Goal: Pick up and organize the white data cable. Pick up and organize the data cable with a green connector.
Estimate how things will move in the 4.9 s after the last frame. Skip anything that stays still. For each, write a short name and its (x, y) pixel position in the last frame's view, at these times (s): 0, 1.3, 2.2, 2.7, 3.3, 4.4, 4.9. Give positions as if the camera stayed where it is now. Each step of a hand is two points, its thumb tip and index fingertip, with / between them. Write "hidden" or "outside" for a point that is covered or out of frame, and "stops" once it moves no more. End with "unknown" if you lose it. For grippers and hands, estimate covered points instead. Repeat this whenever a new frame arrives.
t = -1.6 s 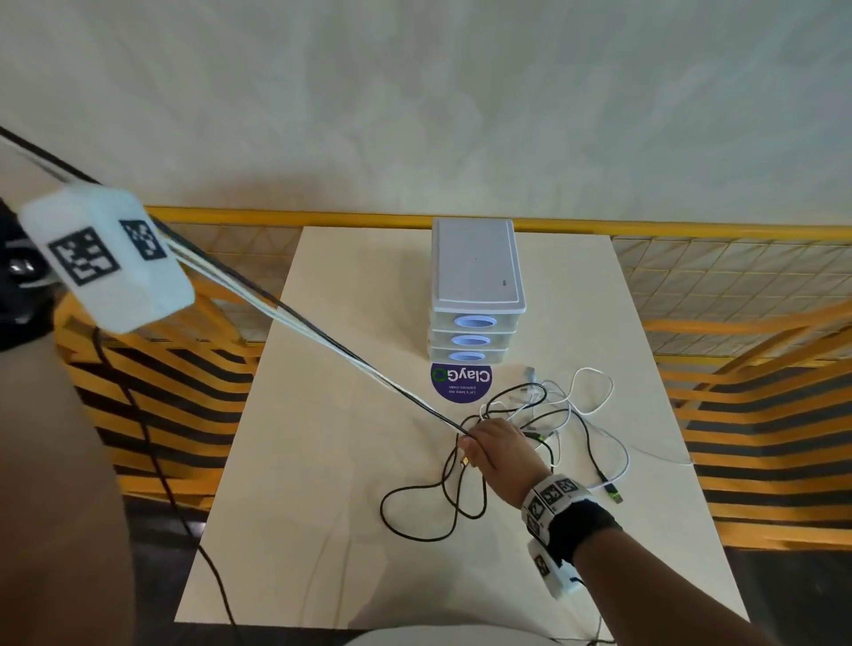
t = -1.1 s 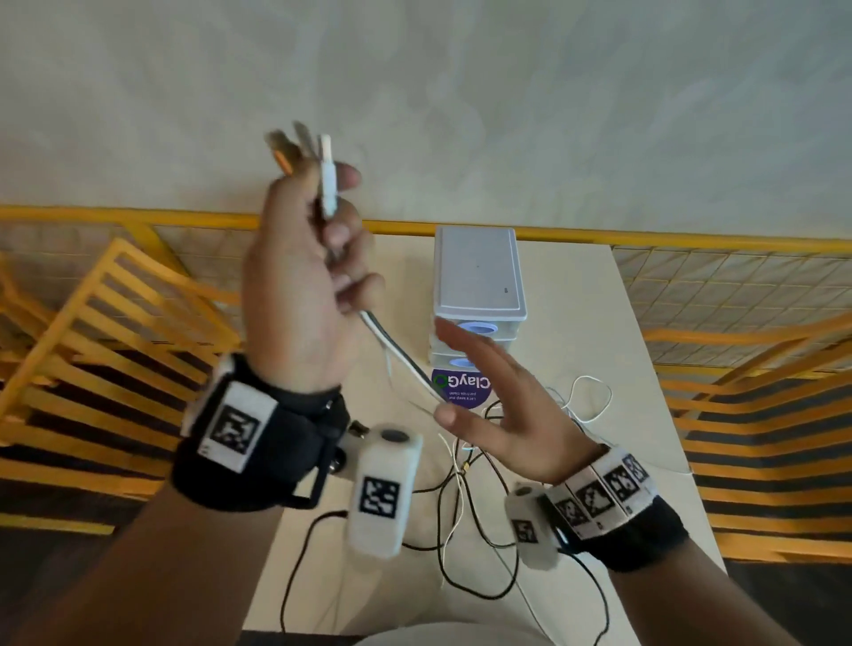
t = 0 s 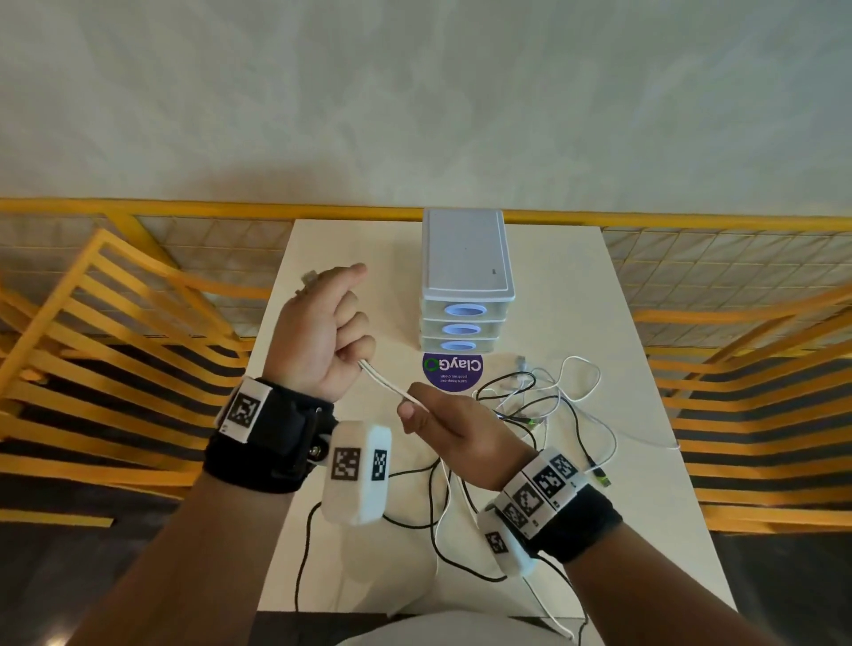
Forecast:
bundle of black and white cables: (386, 382) (363, 412) (401, 411) (405, 416) (388, 386) (300, 313) (325, 331)
black cable with green connector: (570, 410) (577, 425) (549, 367) (525, 353) (377, 337) (379, 362) (401, 337)
left hand: (364, 271)/(333, 306) (289, 265)/(287, 316) (385, 282)/(359, 329) (418, 291)/(394, 331) (349, 251)/(370, 288) (93, 94)/(162, 151) unknown
right hand: (403, 404)/(415, 428) (589, 474)/(609, 476) (598, 324)/(583, 305) (532, 294)/(536, 278) (401, 348)/(398, 358) (477, 423)/(483, 446) unknown

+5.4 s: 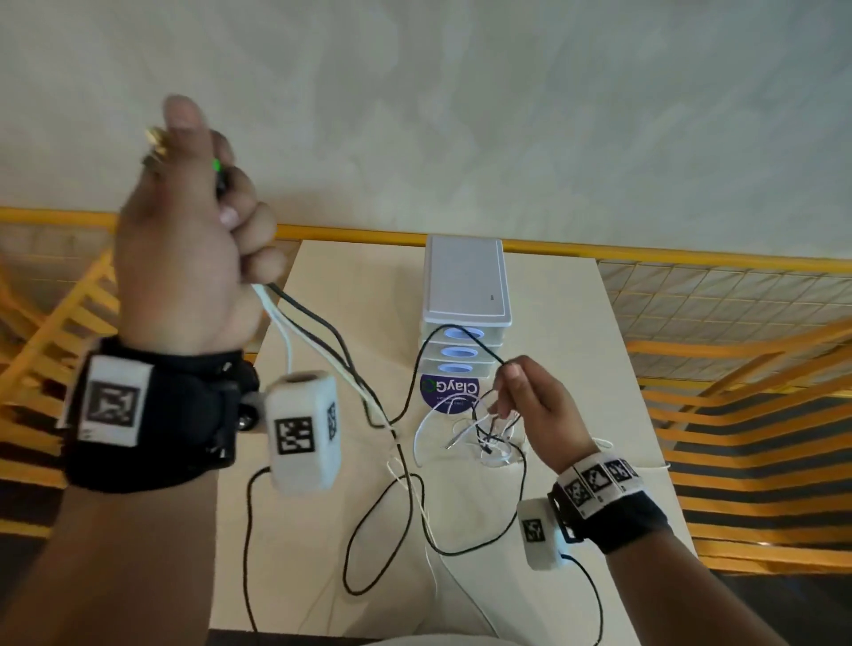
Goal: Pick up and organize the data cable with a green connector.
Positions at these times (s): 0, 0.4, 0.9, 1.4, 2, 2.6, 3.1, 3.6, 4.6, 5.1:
bundle of black and white cables: (355, 364) (376, 379) (380, 399) (423, 454) (389, 405) (383, 430) (393, 456) (372, 378) (376, 333) (396, 370)
black cable with green connector: (430, 328) (451, 304) (480, 228) (482, 419) (433, 327) (425, 330) (455, 445) (437, 482) (376, 341) (396, 373)

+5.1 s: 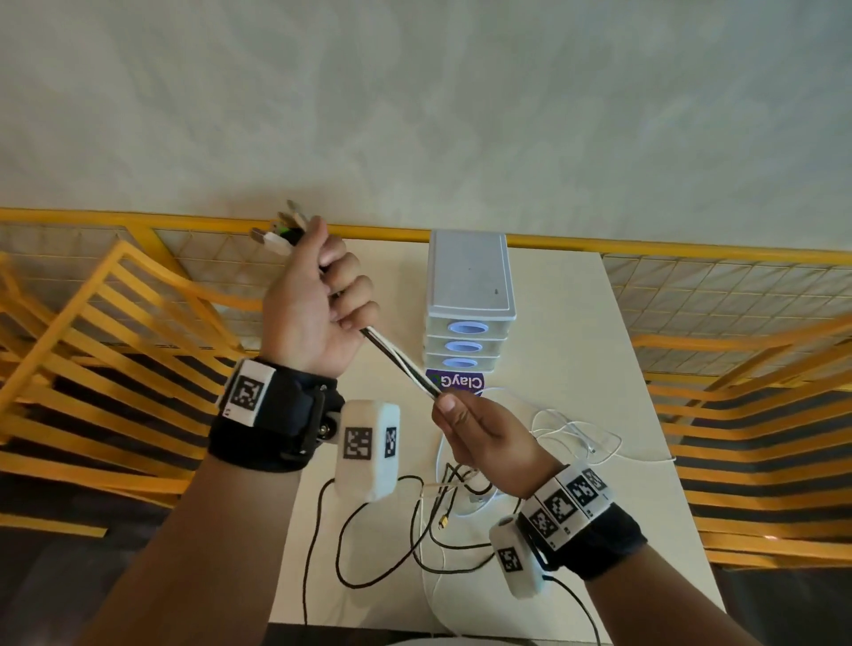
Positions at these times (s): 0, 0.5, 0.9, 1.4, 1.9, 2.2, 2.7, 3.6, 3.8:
bundle of black and white cables: (402, 362) (426, 391) (469, 433) (467, 433) (464, 429) (461, 425) (396, 348) (456, 364) (438, 347)
black cable with green connector: (402, 365) (430, 398) (473, 440) (469, 435) (469, 432) (464, 428) (396, 351) (454, 360) (420, 336)
left hand: (324, 221)/(327, 267) (390, 246)/(386, 293) (506, 334)/(466, 381) (497, 340)/(453, 379) (477, 326)/(465, 326) (445, 260)/(415, 306) (306, 174)/(299, 228) (426, 310)/(433, 337) (459, 390)/(483, 346)
right hand: (446, 396)/(456, 436) (463, 431)/(455, 390) (435, 283)/(433, 188) (420, 254)/(395, 218) (396, 306)/(377, 278) (412, 383)/(406, 388) (450, 393)/(454, 428) (495, 376)/(500, 416) (484, 374)/(488, 414)

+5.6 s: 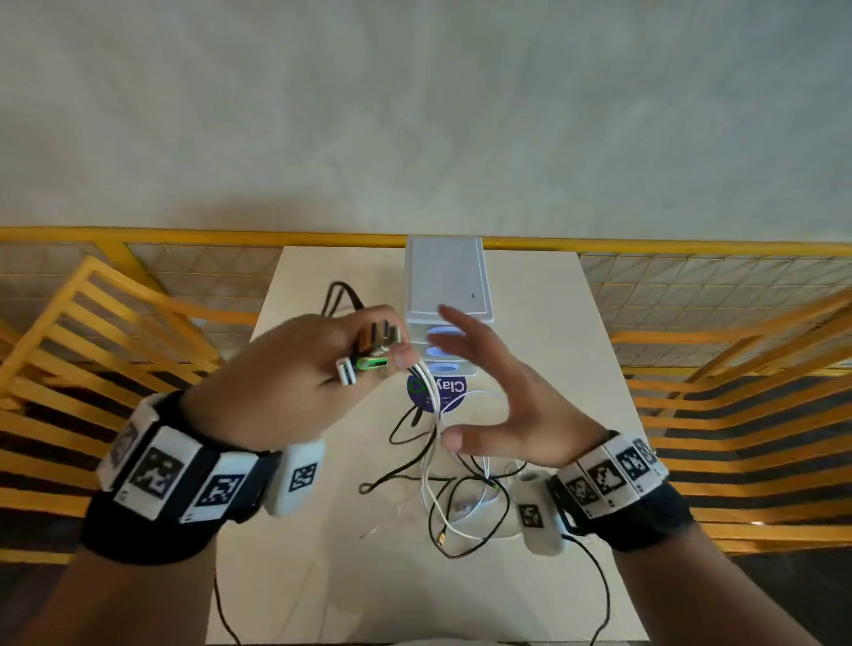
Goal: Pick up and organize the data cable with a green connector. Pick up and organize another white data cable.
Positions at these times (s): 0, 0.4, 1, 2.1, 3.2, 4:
bundle of black and white cables: (429, 389) (377, 386) (368, 384) (422, 430) (423, 440) (379, 384)
black cable with green connector: (421, 393) (370, 376) (377, 400) (436, 441) (441, 459) (376, 381)
white data cable: (558, 435) (558, 435) (545, 420) (540, 369) (435, 360) (394, 380)
left hand: (421, 352)/(398, 359) (316, 273)/(333, 295) (280, 280)/(293, 308) (430, 336)/(427, 360) (412, 314)/(434, 353) (345, 263)/(373, 284)
right hand: (438, 443)/(444, 314) (349, 513)/(339, 428) (521, 442)/(518, 446) (528, 326)/(523, 317) (423, 367)/(464, 349) (423, 406)/(448, 446)

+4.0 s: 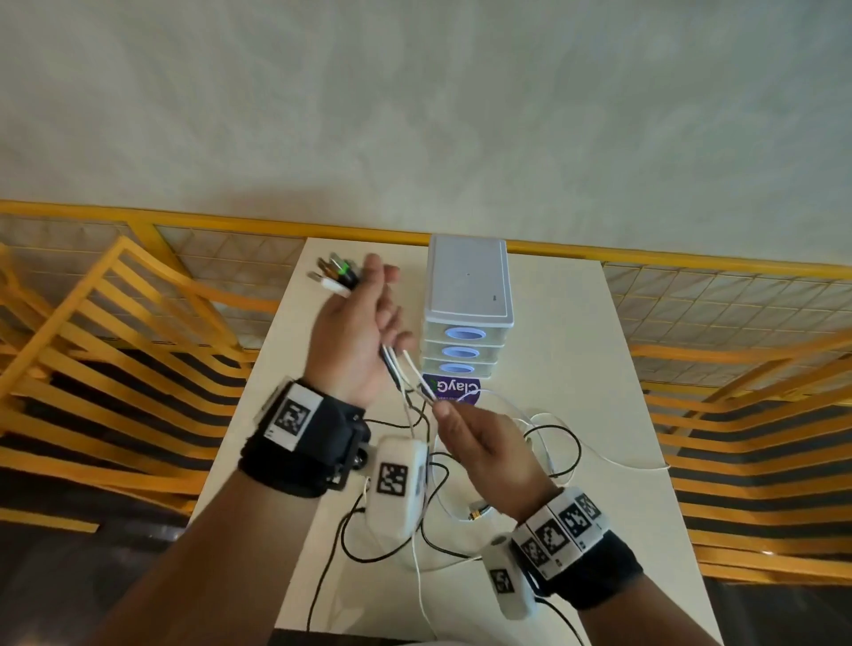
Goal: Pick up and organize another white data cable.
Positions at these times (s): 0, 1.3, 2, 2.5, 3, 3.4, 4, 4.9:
bundle of black and white cables: (399, 380) (424, 411) (430, 389) (387, 371) (361, 399) (366, 405) (379, 413) (387, 416)
black cable with green connector: (397, 377) (430, 429) (428, 392) (385, 373) (360, 403) (418, 434) (434, 428) (437, 428)
white data cable: (419, 377) (443, 426) (447, 398) (406, 372) (388, 396) (402, 398) (424, 382) (433, 380)
left hand: (374, 257)/(401, 280) (411, 285)/(424, 314) (405, 258)/(418, 284) (281, 179)/(303, 207) (251, 174)/(275, 213) (299, 244)/(318, 275) (333, 290)/(347, 317) (354, 304)/(368, 328)
right hand: (442, 405)/(464, 447) (479, 436)/(470, 401) (445, 416)/(440, 443) (456, 437)/(458, 472) (422, 482)/(415, 508) (536, 398)/(524, 401) (533, 397)/(532, 407) (506, 409)/(512, 409)

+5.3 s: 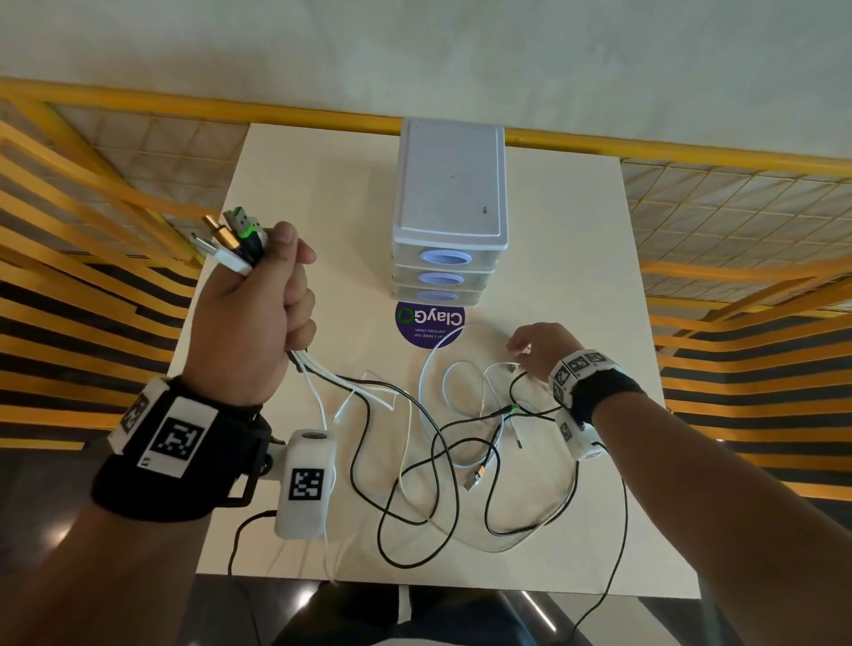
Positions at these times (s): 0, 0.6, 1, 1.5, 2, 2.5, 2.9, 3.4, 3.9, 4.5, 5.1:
bundle of black and white cables: (335, 382) (358, 377) (397, 387) (410, 399) (399, 419) (340, 307) (342, 304) (284, 295) (354, 321) (305, 297) (272, 322)
black cable with green connector: (402, 394) (405, 389) (425, 419) (436, 445) (433, 475) (344, 316) (352, 323) (319, 336) (431, 471) (301, 301) (268, 322)
white data cable: (359, 390) (377, 387) (405, 403) (404, 402) (395, 423) (344, 302) (345, 300) (296, 301) (387, 458) (309, 295) (277, 317)
short white data cable: (429, 357) (434, 319) (497, 304) (407, 383) (382, 435) (308, 322) (353, 382) (326, 327) (306, 382) (289, 333) (261, 335)
left hand: (281, 228)/(303, 262) (315, 225)/(339, 260) (418, 219)/(419, 244) (415, 205)/(438, 249) (374, 196)/(398, 293) (210, 48)/(260, 109) (149, 6)/(185, 57) outside (310, 63)/(320, 170) outside outside
right hand: (524, 354)/(513, 347) (498, 303)/(503, 298) (480, 239)/(483, 237) (430, 263)/(430, 265) (400, 289)/(417, 318) (403, 336)/(416, 399) (439, 394)/(460, 434) (475, 462)/(477, 420) (338, 316)/(347, 379) (386, 365)/(396, 406) (406, 402)/(416, 441)

